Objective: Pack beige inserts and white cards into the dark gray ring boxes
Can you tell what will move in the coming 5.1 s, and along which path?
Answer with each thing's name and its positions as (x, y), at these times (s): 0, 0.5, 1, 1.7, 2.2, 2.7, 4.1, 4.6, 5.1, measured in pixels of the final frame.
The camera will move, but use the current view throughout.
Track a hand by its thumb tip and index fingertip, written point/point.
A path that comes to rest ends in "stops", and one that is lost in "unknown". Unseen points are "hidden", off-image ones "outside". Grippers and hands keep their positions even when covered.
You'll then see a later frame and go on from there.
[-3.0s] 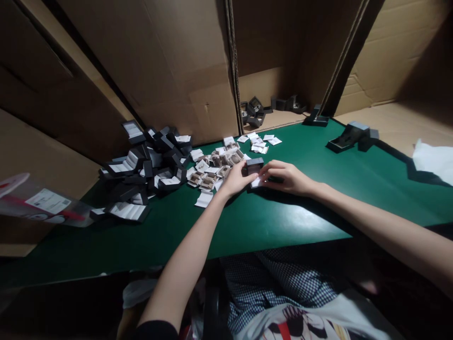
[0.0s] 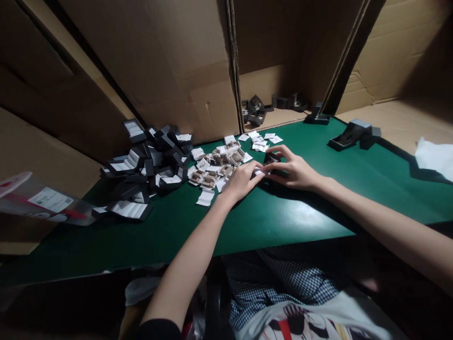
left hand: (263, 174)/(263, 170) (262, 174)/(262, 172) (260, 178)/(261, 175) (260, 175)/(259, 180) (264, 177)/(262, 179) (266, 182)/(271, 174) stops
right hand: (270, 175)/(264, 171) (269, 173)/(267, 172) (268, 172)/(267, 172) (268, 173)/(268, 174) (268, 173)/(270, 175) (272, 167)/(274, 169) unknown

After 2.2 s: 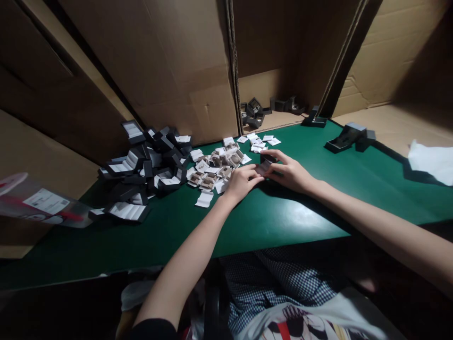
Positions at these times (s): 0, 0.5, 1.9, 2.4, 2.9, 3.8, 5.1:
left hand: (262, 178)/(261, 180) (265, 183)/(270, 176) (265, 182)/(267, 175) (266, 182)/(268, 175) (265, 182)/(268, 174) (265, 181)/(265, 179) (266, 178)/(269, 169)

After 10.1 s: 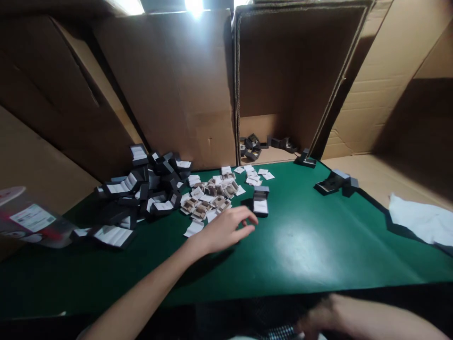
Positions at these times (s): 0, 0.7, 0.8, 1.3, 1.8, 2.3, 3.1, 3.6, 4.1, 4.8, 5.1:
dark gray ring box with white lining: (260, 201) (253, 198) (253, 199) (250, 207) (247, 209) (245, 208) (252, 213) (253, 210) (254, 209) (254, 208) (250, 210)
small white card: hidden hidden hidden hidden hidden (260, 187) (256, 191) (254, 192) (252, 199) (250, 199) (247, 202)
left hand: (253, 228)/(257, 228) (253, 215)/(262, 210) (256, 216)/(264, 212) (254, 210)/(257, 205) (241, 200)/(252, 194) (242, 197)/(249, 188) (246, 201)/(250, 195) (245, 200)/(249, 194) (244, 201)/(248, 193) stops
right hand: outside/(304, 333) (259, 193)/(247, 187) (254, 196)/(243, 188) (250, 205)/(242, 201) (255, 197)/(249, 197) (258, 193)/(258, 187) (259, 189)/(256, 187) (259, 194)/(252, 189) (254, 195)/(257, 196) (251, 198)/(251, 194) (249, 206)/(247, 197)

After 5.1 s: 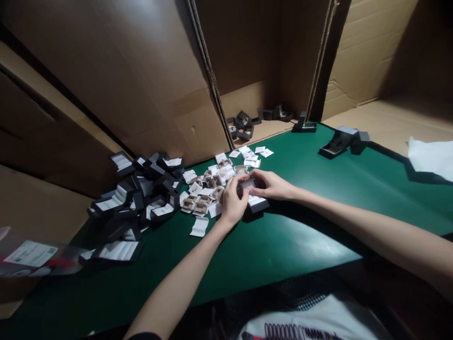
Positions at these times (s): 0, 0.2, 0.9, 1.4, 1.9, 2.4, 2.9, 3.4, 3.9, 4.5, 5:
dark gray ring box with white lining: (253, 195) (253, 195) (201, 178) (149, 174) (155, 181) (184, 180) (180, 177) (179, 178) stops
left hand: (246, 190)/(249, 178) (246, 191)/(248, 177) (192, 171)/(191, 162) (151, 176)/(134, 181) (155, 186)/(159, 181) (173, 179)/(183, 177) (184, 183)/(183, 171) (180, 184)/(180, 180) (214, 171)/(204, 165) (215, 162)/(211, 165) (220, 164)/(212, 163)
right hand: (250, 191)/(247, 182) (251, 191)/(250, 183) (253, 176)/(250, 175) (252, 184)/(252, 188) (252, 185)/(251, 189) (252, 185)/(250, 188) (255, 187)/(250, 190) (254, 187)/(249, 191) (253, 187)/(248, 192) (254, 186)/(248, 190) (285, 146)/(281, 144)

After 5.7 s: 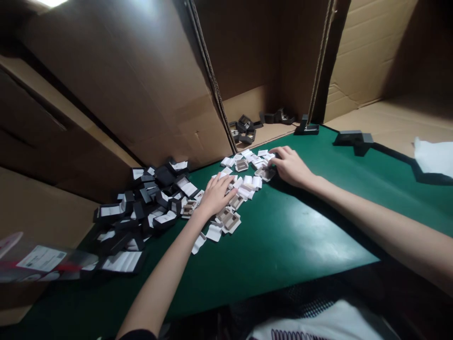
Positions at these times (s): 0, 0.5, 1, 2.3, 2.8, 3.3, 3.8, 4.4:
empty dark gray ring box: (275, 164) (271, 173) (255, 206) (264, 192) (266, 193) hidden hidden (264, 193)
beige and white insert: hidden hidden hidden (236, 178) (250, 187) (255, 198) (254, 195) (278, 173)
left hand: (237, 189)/(235, 177) (238, 188)/(239, 177) (241, 199)/(246, 194) (232, 182)/(230, 162) (243, 189)/(246, 170) (252, 196)/(252, 173) (253, 194)/(257, 186) (261, 207)/(258, 206)
right hand: (278, 165)/(270, 167) (274, 167)/(263, 163) (251, 196)/(249, 200) (257, 185)/(251, 182) (255, 190)/(252, 190) (254, 197)/(248, 192) (258, 190)/(253, 193) (275, 172)/(274, 176)

